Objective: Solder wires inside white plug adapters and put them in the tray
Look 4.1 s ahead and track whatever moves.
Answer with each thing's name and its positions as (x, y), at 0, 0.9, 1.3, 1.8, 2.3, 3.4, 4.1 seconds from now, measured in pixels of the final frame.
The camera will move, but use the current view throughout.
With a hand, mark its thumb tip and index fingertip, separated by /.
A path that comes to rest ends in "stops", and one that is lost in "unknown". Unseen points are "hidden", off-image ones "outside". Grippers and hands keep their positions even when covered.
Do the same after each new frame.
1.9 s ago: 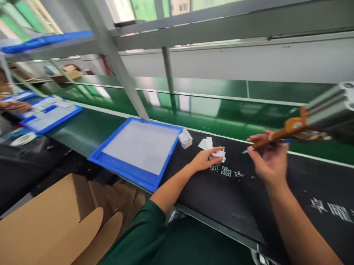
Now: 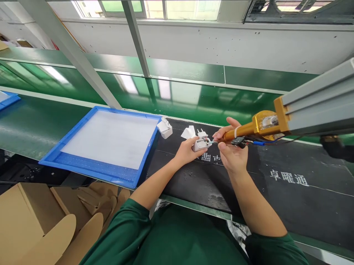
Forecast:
white plug adapter: (200, 144) (205, 149) (196, 139) (192, 137) (188, 136) (190, 136) (187, 132)
white plug adapter: hidden hidden hidden (270, 119) (270, 119) (232, 117) (224, 146)
gold and silver dispensing tool: (271, 124) hidden (269, 134) (308, 121) (345, 110) stops
left hand: (206, 150)/(205, 140) (214, 156)/(209, 146) (203, 146)/(199, 140) (196, 141)/(193, 136) (191, 142)/(188, 135) (191, 141)/(189, 136) (192, 136)/(190, 128)
right hand: (219, 143)/(226, 122) (219, 154)/(221, 129) (226, 149)/(233, 130) (263, 139)/(273, 129) (269, 140)/(284, 133) (229, 117)/(236, 112) (216, 148)/(222, 136)

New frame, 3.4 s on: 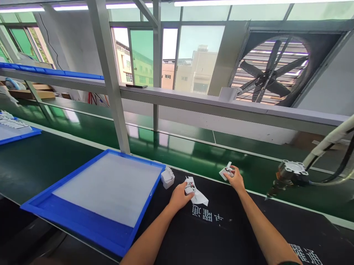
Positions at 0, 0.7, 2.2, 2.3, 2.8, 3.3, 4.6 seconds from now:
white plug adapter: (190, 189) (187, 184) (182, 187) (183, 189) (184, 185) (182, 189) (182, 189)
white plug adapter: (227, 173) (225, 200) (222, 202) (222, 202) (219, 203) (218, 204) (200, 193)
gold and silver dispensing tool: (285, 179) (285, 179) (285, 179) (285, 179) (285, 179) (285, 179) (254, 171)
left hand: (192, 195)/(190, 188) (194, 188)/(192, 180) (189, 177)/(190, 180) (189, 183)/(188, 181) (199, 197)/(206, 185) (218, 218)/(212, 194) (205, 202)/(202, 194)
right hand: (224, 173)/(229, 168) (218, 204)/(221, 191) (217, 213)/(217, 191) (216, 213)/(216, 192) (213, 214)/(213, 197) (212, 215)/(214, 197) (229, 188)/(233, 173)

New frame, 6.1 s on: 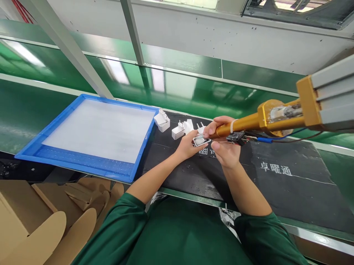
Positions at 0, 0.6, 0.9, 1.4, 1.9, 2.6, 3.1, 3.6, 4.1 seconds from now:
white plug adapter: (200, 138) (200, 139) (198, 137) (199, 140) (199, 138) (204, 145) (206, 146) (206, 146) (201, 142)
gold and silver dispensing tool: (285, 116) (288, 119) (289, 120) (301, 109) (325, 104) stops
black tweezers: (219, 153) (219, 153) (219, 153) (219, 153) (214, 154) (232, 156) (228, 156) (228, 155) (232, 147)
left hand: (208, 144)/(200, 140) (208, 144)/(200, 140) (204, 142)/(201, 136) (206, 144)/(203, 137) (205, 143)/(201, 137) (210, 151)/(206, 146) (211, 152)/(207, 148) (211, 151)/(206, 148) (205, 148)/(200, 144)

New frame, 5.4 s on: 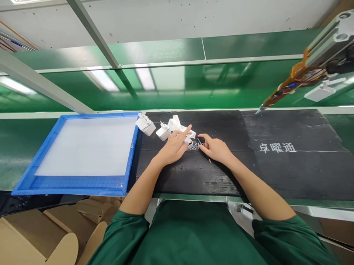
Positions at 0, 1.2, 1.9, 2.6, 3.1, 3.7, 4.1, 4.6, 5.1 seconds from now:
white plug adapter: (163, 132) hidden hidden (154, 130) (156, 129) (154, 128) (156, 128) (135, 128) (109, 134)
white plug adapter: (189, 135) (167, 128) (159, 130) (161, 133) (163, 132) (172, 131) stops
white plug adapter: (145, 124) (145, 124) (145, 123) (145, 122) (151, 121) (149, 121) (147, 123) (111, 136) (100, 133)
white tissue: (175, 124) (175, 124) (175, 124) (187, 133) (187, 134) (186, 134) (188, 134) (187, 132) (191, 137)
left hand: (186, 144)/(192, 128) (181, 137)/(177, 132) (164, 135)/(161, 117) (164, 138)/(145, 113) (166, 137)/(151, 112) (160, 137)/(142, 112) (157, 126)/(143, 113) (91, 120)/(125, 114) (120, 131)/(97, 126)
right hand: (201, 146)/(198, 138) (201, 146)/(197, 138) (195, 145)/(193, 135) (192, 145)/(192, 143) (193, 146)/(192, 143) (194, 146)/(191, 141) (193, 146)/(191, 141) (184, 152)/(179, 147) (132, 167)/(124, 159)

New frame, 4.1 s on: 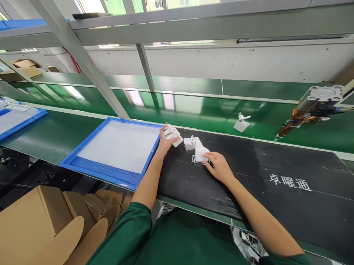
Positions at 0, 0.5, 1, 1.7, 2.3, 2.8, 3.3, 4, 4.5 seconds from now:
white plug adapter: (176, 139) (170, 133) (141, 137) (135, 127) (113, 123) stops
white plug adapter: (171, 133) (155, 134) (136, 134) (128, 124) (106, 121) stops
white plug adapter: (241, 124) (241, 124) (241, 124) (241, 124) (241, 124) (241, 124) (189, 110) (197, 130) (218, 151)
white tissue: (201, 151) (200, 149) (203, 154) (203, 154) (203, 154) (203, 154) (203, 154) (204, 153) (200, 143)
left hand: (178, 137)/(169, 126) (147, 123)/(163, 123) (148, 136)/(133, 129) (140, 131)/(124, 121) (118, 127)/(99, 125) (151, 117)/(147, 117) (187, 122)/(184, 114) (197, 142)/(197, 127) (220, 153)/(217, 137)
right hand: (204, 161)/(203, 157) (196, 164)/(192, 159) (148, 168)/(144, 160) (148, 169)/(145, 163) (148, 169)/(145, 164) (145, 170)/(144, 163) (149, 166)/(147, 166) (198, 154)/(197, 147) (214, 160)/(218, 147)

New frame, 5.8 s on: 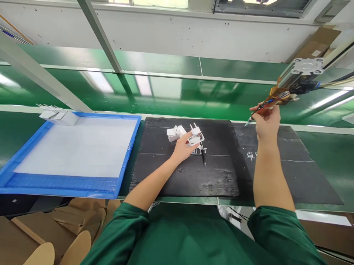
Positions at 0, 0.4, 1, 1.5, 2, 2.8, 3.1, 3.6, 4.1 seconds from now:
white plug adapter: (196, 138) (194, 138) (194, 137) (193, 138) (195, 141) (192, 138) (194, 138) (182, 138) (163, 156)
gold and silver dispensing tool: (279, 93) (241, 103) (237, 108) (232, 110) (231, 119) (248, 108) (261, 103) (267, 102) (264, 102)
left hand: (199, 144)/(197, 132) (198, 144)/(194, 134) (200, 142)/(197, 134) (198, 143)/(195, 135) (206, 146)/(201, 139) (199, 140)/(195, 137) (200, 142)/(196, 142) (184, 144)/(176, 141) (164, 155)/(160, 148)
right hand: (250, 111)/(260, 105) (209, 134)/(215, 114) (205, 132)/(210, 117) (202, 139)/(208, 119) (202, 142)/(204, 124) (223, 130)/(232, 112) (236, 127)/(247, 111) (236, 127)/(257, 113) (230, 130)/(255, 115)

